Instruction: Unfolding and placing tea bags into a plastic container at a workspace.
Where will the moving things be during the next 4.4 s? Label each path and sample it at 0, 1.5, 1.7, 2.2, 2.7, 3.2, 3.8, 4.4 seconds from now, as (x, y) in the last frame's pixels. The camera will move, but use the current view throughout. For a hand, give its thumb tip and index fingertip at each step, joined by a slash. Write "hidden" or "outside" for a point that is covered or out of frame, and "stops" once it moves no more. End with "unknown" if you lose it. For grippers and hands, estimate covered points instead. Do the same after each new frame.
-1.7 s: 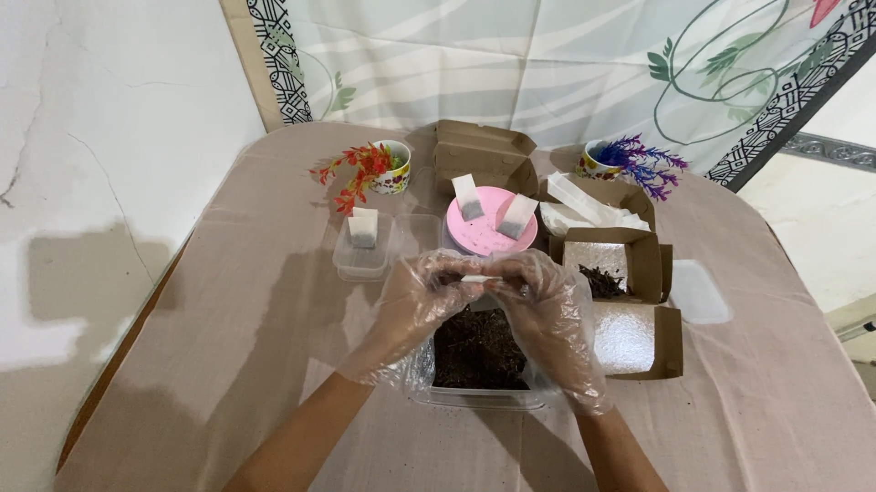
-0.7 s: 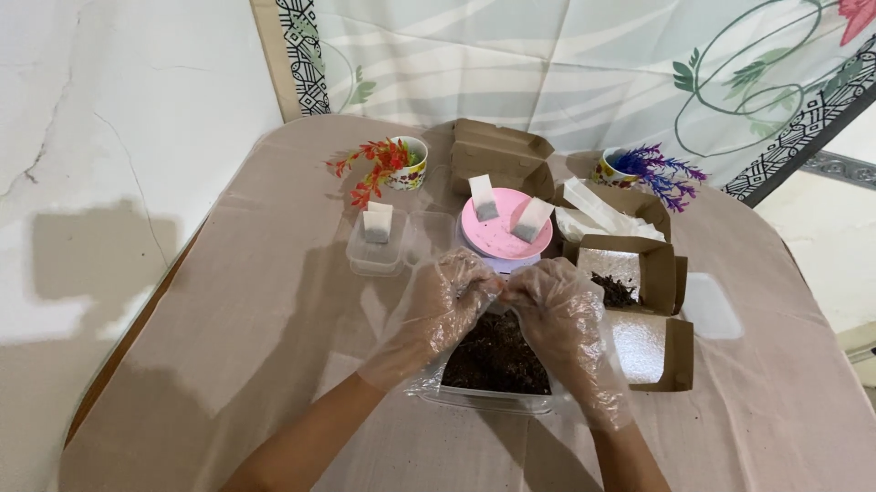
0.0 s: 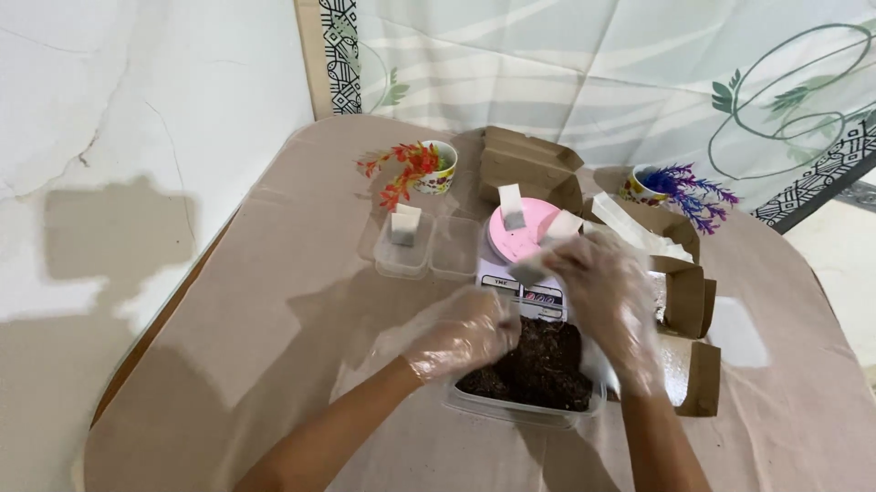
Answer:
filled white tea bag: (531, 268) (401, 233) stops
filled white tea bag: (512, 208) (512, 208) (512, 208) (512, 208) (511, 210) (527, 264) (533, 283) (524, 275)
left hand: (513, 330)/(516, 333) (488, 330)/(481, 340) (517, 336)/(486, 342) (526, 337)/(506, 340) (521, 331)/(491, 339) (527, 292)/(511, 248) (536, 283)/(516, 283) (529, 275)/(516, 272)
right hand: (532, 262)/(549, 264) (501, 239)/(496, 247) (510, 290)/(516, 293) (517, 202)/(519, 180) (517, 194)/(514, 194) (532, 253)/(533, 250) (512, 303)/(513, 295) (522, 275)/(533, 279)

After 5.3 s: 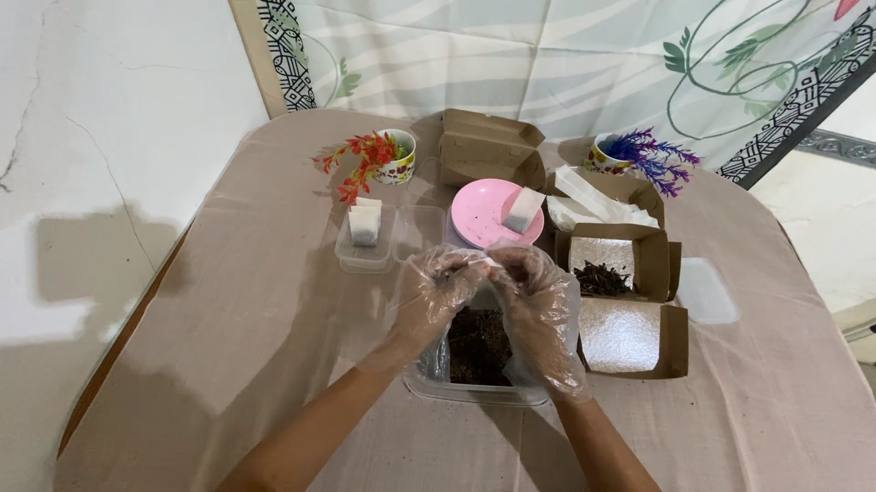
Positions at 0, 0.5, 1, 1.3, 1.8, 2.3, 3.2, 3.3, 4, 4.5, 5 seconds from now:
filled white tea bag: (483, 272) (486, 279) (494, 273) (492, 273) (489, 272) (487, 276) (486, 282) (485, 281) (487, 296) (491, 288) (492, 272)
left hand: (499, 264)/(493, 266) (479, 261)/(475, 253) (493, 275)/(492, 255) (496, 276)/(487, 258) (490, 268)/(484, 260) (493, 274)/(495, 258) (484, 280)/(484, 269) (482, 280)/(481, 268) (492, 281)/(482, 273) (505, 302)/(488, 298) (490, 314)/(494, 312)
right hand: (484, 263)/(491, 260) (489, 262)/(487, 272) (487, 260)/(485, 265) (486, 256)/(482, 262) (488, 261)/(493, 270) (493, 266)/(500, 261) (487, 272)/(491, 277) (484, 267)/(489, 276) (488, 289)/(490, 286) (506, 279)/(517, 279) (501, 256)/(515, 253)

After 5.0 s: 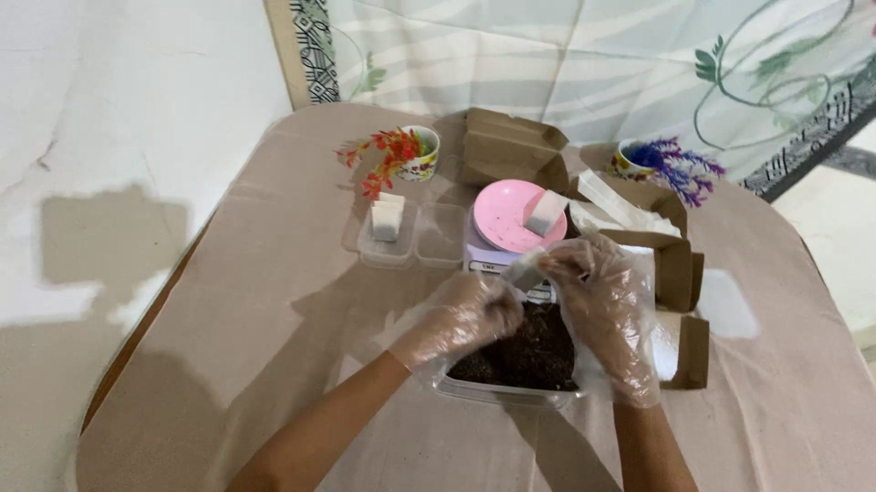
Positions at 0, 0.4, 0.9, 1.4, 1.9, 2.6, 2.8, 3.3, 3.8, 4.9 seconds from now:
filled white tea bag: (523, 271) (409, 236) (379, 218) (382, 228) stops
empty white tea bag: (606, 198) (606, 198) (606, 198) (606, 198) (606, 198) hidden hidden hidden (652, 133) (506, 289)
left hand: (514, 313)/(518, 311) (509, 371)/(478, 367) (498, 379)/(488, 361) (488, 350)/(474, 355) (497, 329)/(496, 328) (528, 304)/(506, 319) (521, 304)/(491, 320) (516, 309)/(503, 324) (525, 296)/(520, 284) (509, 257)/(488, 269)
right hand: (530, 255)/(544, 253) (414, 219)/(422, 230) (390, 214)/(400, 217) (406, 188)/(395, 198) (503, 295)/(509, 294) (594, 197)/(621, 192) (592, 197)/(611, 179) (593, 199)/(609, 192) (636, 148)/(646, 157) (512, 294)/(514, 272)

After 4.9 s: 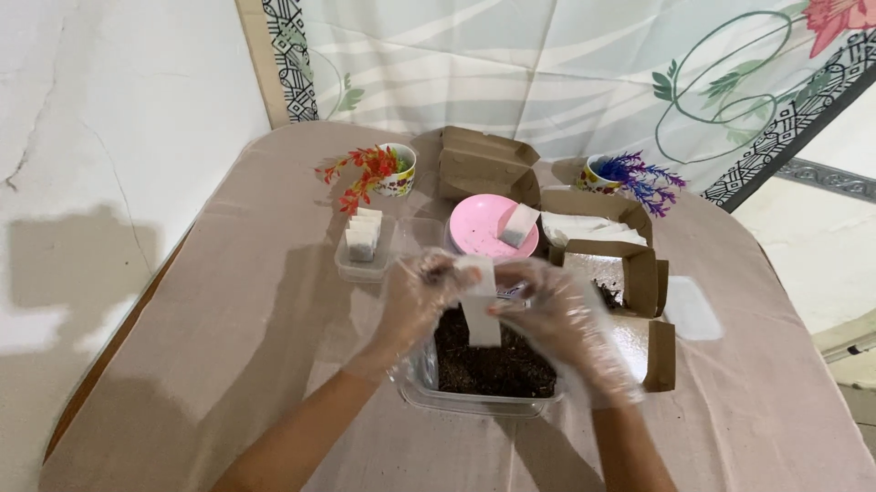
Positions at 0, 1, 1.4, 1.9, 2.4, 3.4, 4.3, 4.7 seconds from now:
empty white tea bag: (479, 301) (462, 284) (480, 290) (467, 326) (496, 255) (492, 297) (488, 304) (490, 307)
left hand: (481, 270)/(462, 282) (464, 273)/(462, 269) (478, 271)/(469, 264) (447, 245)/(447, 260) (481, 258)/(491, 291) (485, 286)/(489, 284) (493, 288)/(491, 287) (462, 271)/(469, 285)
right hand: (485, 305)/(486, 284) (462, 310)/(468, 316) (481, 285)/(482, 293) (487, 331)/(480, 332) (508, 294)/(506, 293) (494, 270)/(510, 276) (504, 283)/(513, 285) (495, 280)/(509, 259)

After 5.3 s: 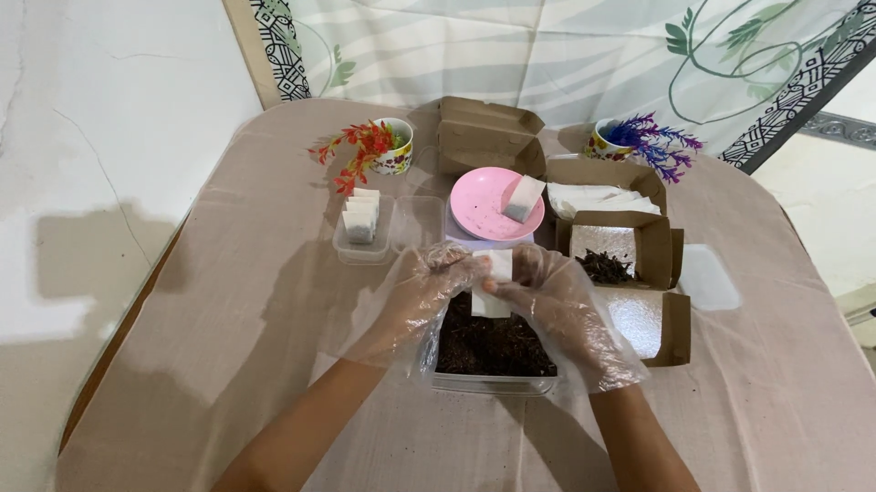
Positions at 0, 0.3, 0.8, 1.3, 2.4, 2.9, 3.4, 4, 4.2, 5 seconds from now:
empty white tea bag: (491, 283) (484, 277) (488, 277) (487, 302) (499, 263) (501, 265) (491, 272) (477, 311) (478, 313) (495, 274)
left hand: (474, 248)/(474, 264) (469, 251)/(465, 269) (478, 250)/(466, 270) (484, 281)/(480, 276) (495, 264)/(496, 261) (497, 274)/(493, 264) (476, 270)/(476, 263) (482, 308)/(481, 292) (481, 305)/(473, 293) (476, 284)/(477, 270)
right hand: (480, 285)/(487, 273) (470, 299)/(466, 285) (474, 307)/(474, 291) (490, 281)/(492, 275) (486, 268)/(499, 263) (498, 266)/(501, 269) (503, 271)/(507, 265) (477, 288)/(480, 267) (468, 295)/(475, 275) (509, 274)/(516, 269)

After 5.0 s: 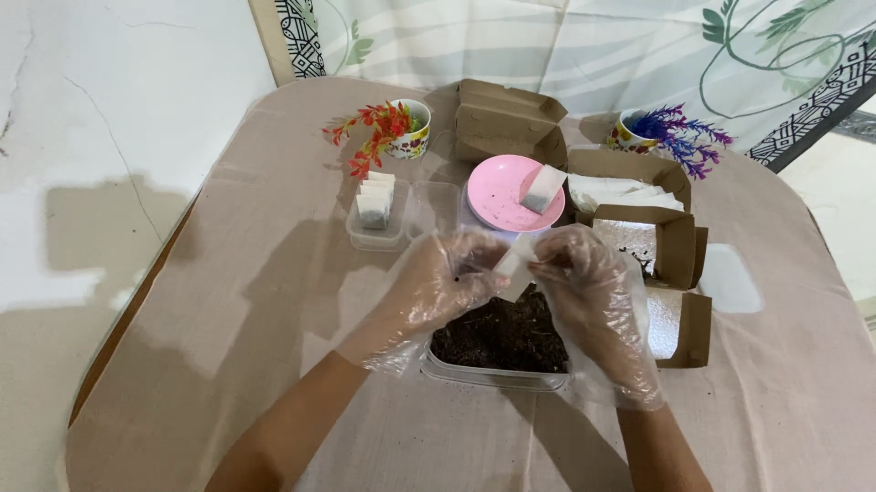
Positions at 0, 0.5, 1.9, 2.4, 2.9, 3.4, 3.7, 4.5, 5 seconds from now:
empty white tea bag: (515, 268) (508, 264) (516, 251) (490, 222) (491, 222) (491, 228) (492, 228) (496, 247) (512, 270)
pinch of loose tea leaves: hidden hidden hidden hidden hidden hidden hidden (533, 298) (546, 282)
left hand: (495, 277)/(496, 262) (482, 264)/(495, 251) (495, 253)/(506, 254) (473, 226)/(475, 229) (476, 220)/(473, 228) (473, 228)/(477, 231) (470, 232)/(481, 232) (490, 242)/(490, 252) (498, 264)/(484, 286)
right hand: (529, 268)/(537, 264) (503, 272)/(524, 270) (512, 270)/(529, 252) (528, 295)/(507, 292) (529, 300)/(528, 303) (497, 324)/(502, 308) (498, 305)/(511, 298) (529, 300)/(524, 289) (538, 279)/(531, 272)

